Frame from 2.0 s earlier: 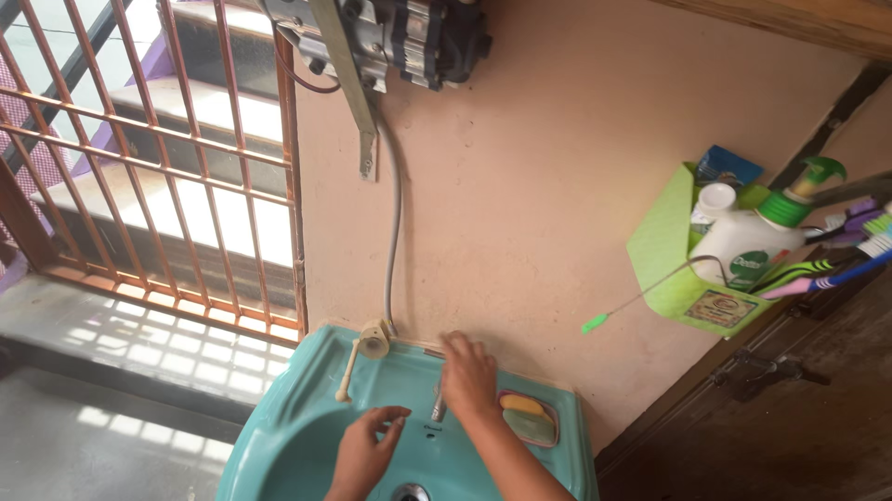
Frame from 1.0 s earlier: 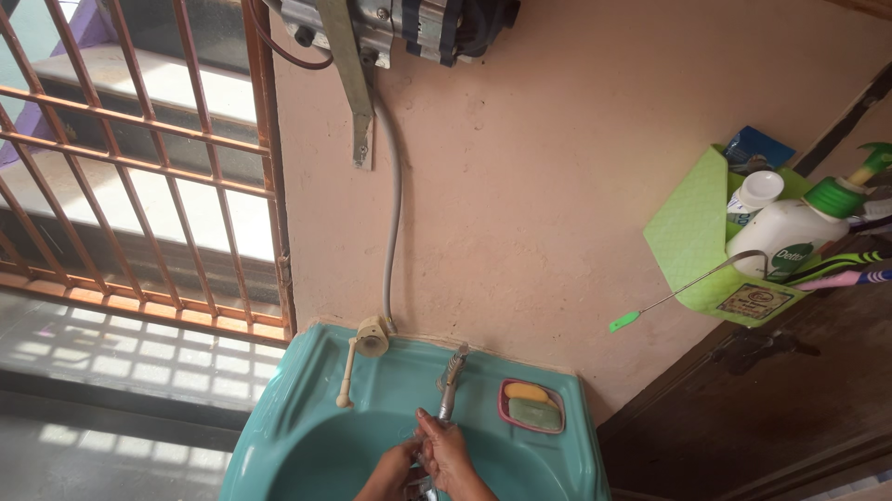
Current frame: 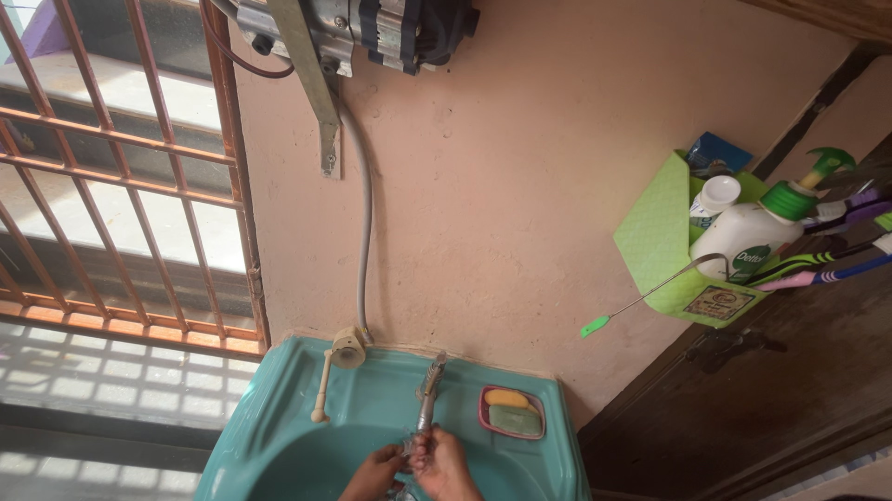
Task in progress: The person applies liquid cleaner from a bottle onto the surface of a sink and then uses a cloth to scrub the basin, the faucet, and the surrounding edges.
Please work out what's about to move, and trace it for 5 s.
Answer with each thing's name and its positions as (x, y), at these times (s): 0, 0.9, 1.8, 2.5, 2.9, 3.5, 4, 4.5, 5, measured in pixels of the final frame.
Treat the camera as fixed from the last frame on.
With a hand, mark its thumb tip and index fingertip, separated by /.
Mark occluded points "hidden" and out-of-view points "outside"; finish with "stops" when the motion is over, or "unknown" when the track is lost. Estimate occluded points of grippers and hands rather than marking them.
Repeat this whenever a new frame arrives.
left hand: (406, 445)/(412, 450) (420, 380)/(417, 349) outside outside unknown
right hand: (429, 426)/(421, 432) (439, 468)/(430, 456) outside outside unknown

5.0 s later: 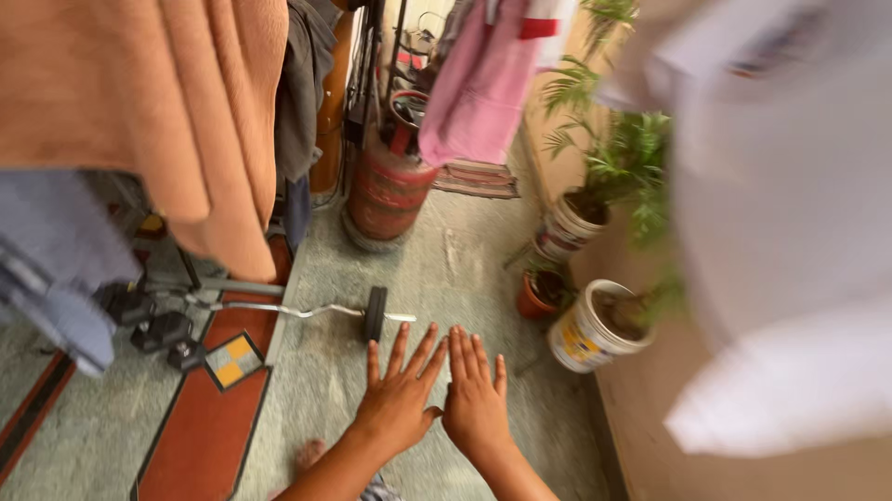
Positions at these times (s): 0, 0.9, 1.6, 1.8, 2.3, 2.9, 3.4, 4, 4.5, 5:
left hand: (436, 414)/(440, 338) (540, 198)/(547, 173) (510, 61)/(505, 37) (522, 45)/(520, 23) (518, 21)/(515, 3) outside outside outside outside outside
right hand: (460, 389)/(456, 332) (548, 202)/(552, 178) (515, 64)/(514, 44) (526, 53)/(526, 35) (520, 19)/(517, 5) (530, 2)/outside outside outside outside outside

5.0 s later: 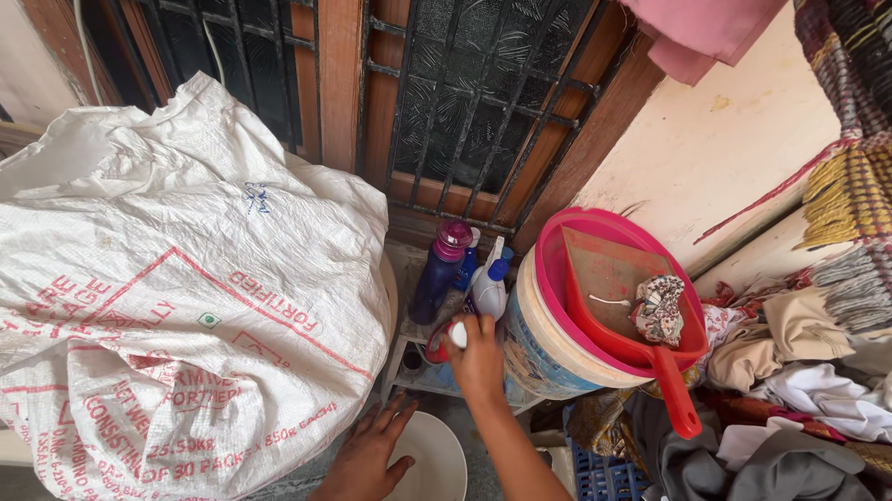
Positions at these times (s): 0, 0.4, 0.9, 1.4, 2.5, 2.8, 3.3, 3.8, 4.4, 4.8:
red cleaner bottle: (442, 344) (415, 468) hidden hidden outside outside outside outside outside outside
white bottle cap: (461, 334) (440, 444) hidden hidden outside outside outside outside outside outside
blue scrub brush: (475, 372) (475, 372) (475, 372) (485, 375) outside outside outside outside outside outside
left hand: (408, 469)/(412, 403) (420, 491)/(419, 433) unknown
right hand: (442, 337)/(458, 322) (423, 446)/(440, 421) (469, 399)/(483, 382) (467, 371)/(484, 360) outside outside outside outside outside outside

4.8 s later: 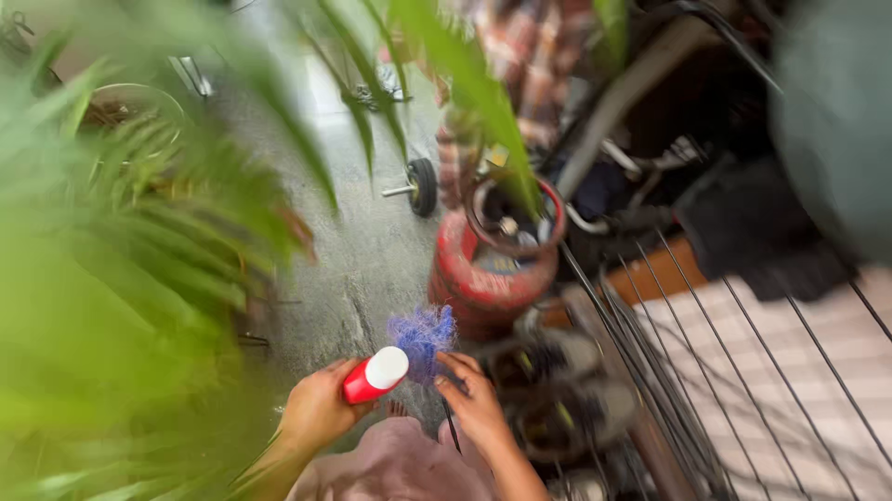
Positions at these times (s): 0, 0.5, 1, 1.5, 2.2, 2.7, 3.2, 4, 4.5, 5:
red cleaner bottle: (362, 384) (276, 142) outside outside outside outside outside outside outside outside
white bottle cap: (387, 366) (290, 131) outside outside outside outside outside outside outside outside
blue scrub brush: (424, 341) (335, 134) outside outside outside outside outside outside outside outside
left hand: (375, 407)/(367, 371) (295, 145)/(280, 127) outside outside outside outside outside outside outside outside
right hand: (440, 384)/(440, 360) (349, 151)/(350, 140) outside outside outside outside outside outside outside outside

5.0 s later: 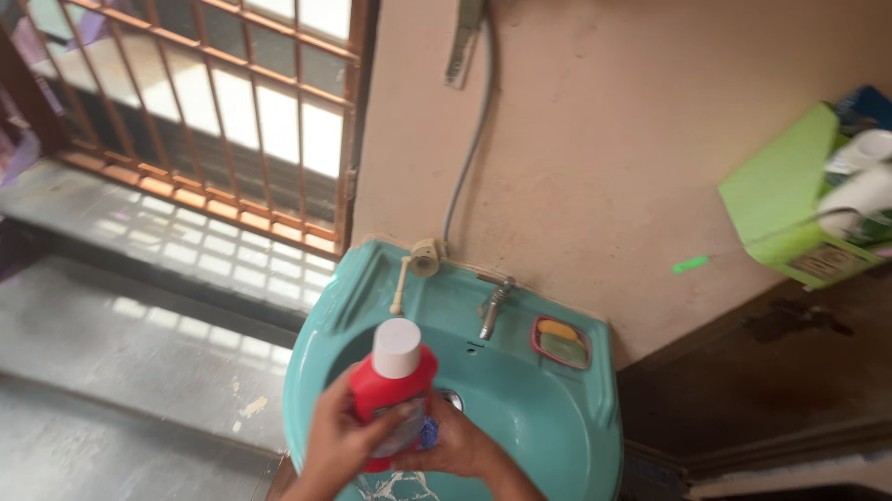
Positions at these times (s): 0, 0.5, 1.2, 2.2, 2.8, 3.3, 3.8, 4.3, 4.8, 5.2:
red cleaner bottle: (392, 406) (491, 434) (525, 439) (608, 444) (484, 378) (507, 371) (520, 326) (621, 368) (698, 413) (745, 465)
white bottle cap: (397, 347) (494, 357) (505, 354) hidden hidden (269, 334) (294, 316) (411, 394) (418, 420) (423, 416)
pink soap dish with soap bars: (560, 342) (560, 342) (560, 342) (529, 362) (253, 327) (275, 293) (271, 275) stops
left hand: (407, 412)/(394, 361) (481, 358)/(506, 329) (509, 366)/(533, 343) (500, 365)/(484, 371) (231, 354)/(230, 379) (264, 307)/(267, 323) (292, 286)/(297, 288) (428, 365)/(430, 369) (447, 386)/(436, 391) (445, 376)/(445, 388)
right hand: (390, 465)/(397, 384) (498, 480)/(476, 423) (521, 476)/(529, 427) (597, 472)/(610, 421) (488, 414)/(497, 364) (506, 401)/(517, 344) (523, 346)/(514, 297) (620, 383)/(611, 337) (704, 429)/(686, 375) (736, 490)/(732, 427)

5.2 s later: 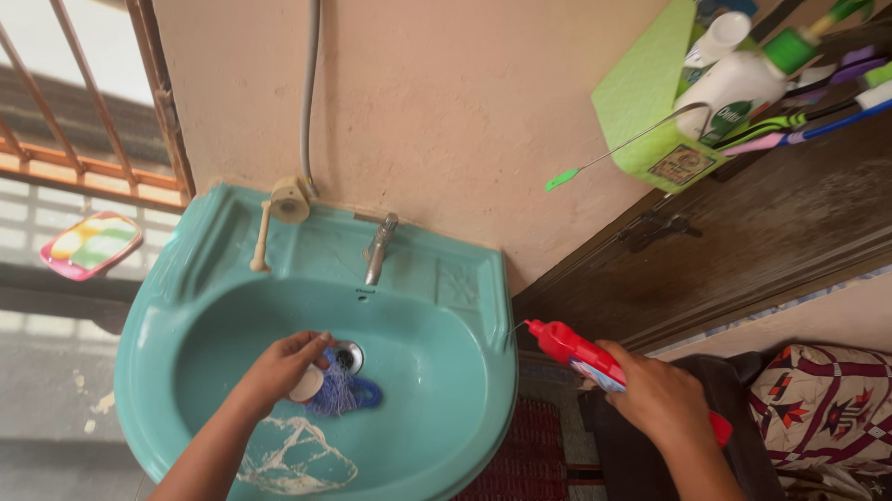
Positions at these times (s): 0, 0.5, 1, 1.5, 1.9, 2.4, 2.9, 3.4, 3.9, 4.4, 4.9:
red cleaner bottle: (613, 374) (607, 476) outside outside (399, 461) (387, 432) (569, 443) (540, 407) (560, 356) (375, 295) (302, 400)
white bottle cap: (305, 383) (285, 378) (125, 424) (34, 445) (145, 426) (197, 404) (228, 386) (249, 383) (254, 368) (205, 351) (188, 340)
left hand: (325, 337)/(331, 347) (289, 332)/(305, 332) (115, 393)/(142, 362) (23, 421)/(61, 382) (137, 395)/(173, 374) (194, 371)/(222, 361) (226, 353)/(252, 352) (256, 354)/(267, 342) (266, 362)/(258, 324) (215, 340)/(214, 318) (173, 333)/(203, 302)
right hand: (605, 398)/(603, 343) outside/(584, 432) outside/(357, 474) outside/(391, 474) (411, 483)/(382, 436) (400, 460)/(367, 409) (578, 462)/(542, 403) (538, 431)/(523, 367) (548, 377)/(551, 321) (378, 315)/(366, 263) (302, 437)/(324, 362)

